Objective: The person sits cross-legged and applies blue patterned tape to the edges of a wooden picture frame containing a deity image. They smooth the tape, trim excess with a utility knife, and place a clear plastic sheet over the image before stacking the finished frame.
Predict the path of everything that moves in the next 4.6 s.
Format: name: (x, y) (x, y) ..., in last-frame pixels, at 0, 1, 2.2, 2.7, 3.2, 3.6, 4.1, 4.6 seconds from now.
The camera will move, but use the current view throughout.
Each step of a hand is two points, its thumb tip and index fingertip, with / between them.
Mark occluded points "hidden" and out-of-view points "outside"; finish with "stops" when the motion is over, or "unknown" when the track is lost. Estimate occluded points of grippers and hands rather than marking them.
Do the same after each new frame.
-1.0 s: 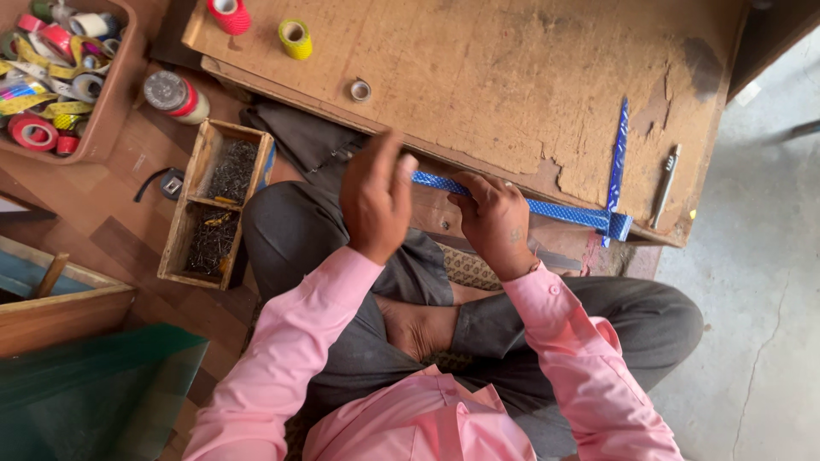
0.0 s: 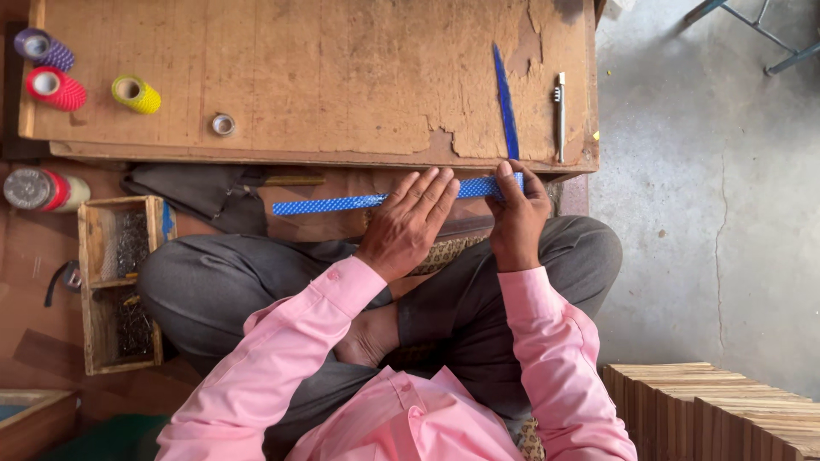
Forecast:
wooden picture frame with deity image: (395, 205) (394, 198) (393, 196) (364, 142) (363, 136) (362, 107) stops
roll of blue dotted tape: (515, 184) (508, 184) (499, 191) (460, 215) (430, 233) (421, 205) (423, 208) (305, 221)
left hand: (436, 213)/(450, 180) (476, 191)/(472, 191) (310, 211)/(272, 183) (297, 194)/(248, 172) (301, 167)/(297, 154) (291, 136)/(282, 146) (421, 240)/(423, 215) (326, 221)/(312, 218)
right hand: (507, 169)/(509, 161) (501, 175)/(511, 163) (400, 206)/(408, 186) (433, 153)/(437, 146) (434, 162)/(418, 167) (430, 159)/(409, 166) (429, 168)/(416, 171) (427, 165)/(417, 167)

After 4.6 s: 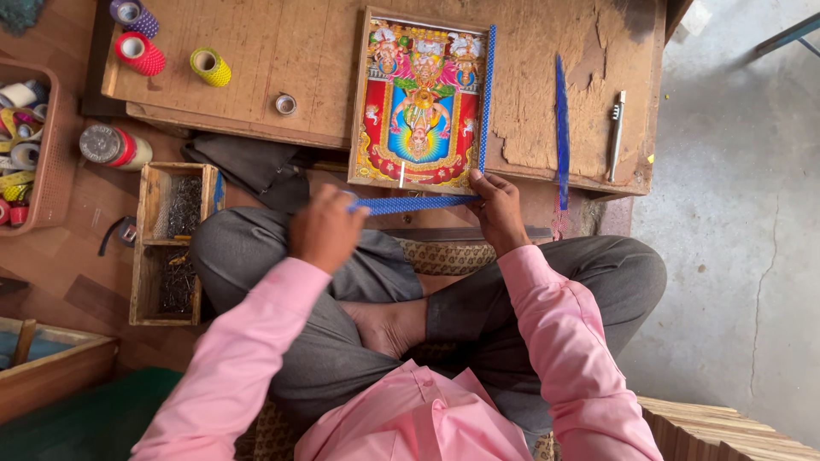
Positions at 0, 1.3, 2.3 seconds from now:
roll of blue dotted tape: (348, 207) (330, 182) (348, 199)
left hand: (369, 211)/(355, 205) (354, 177)/(346, 175) (369, 184)/(365, 184)
right hand: (474, 168)/(463, 169) (477, 195)/(483, 191) (496, 169)/(497, 165)

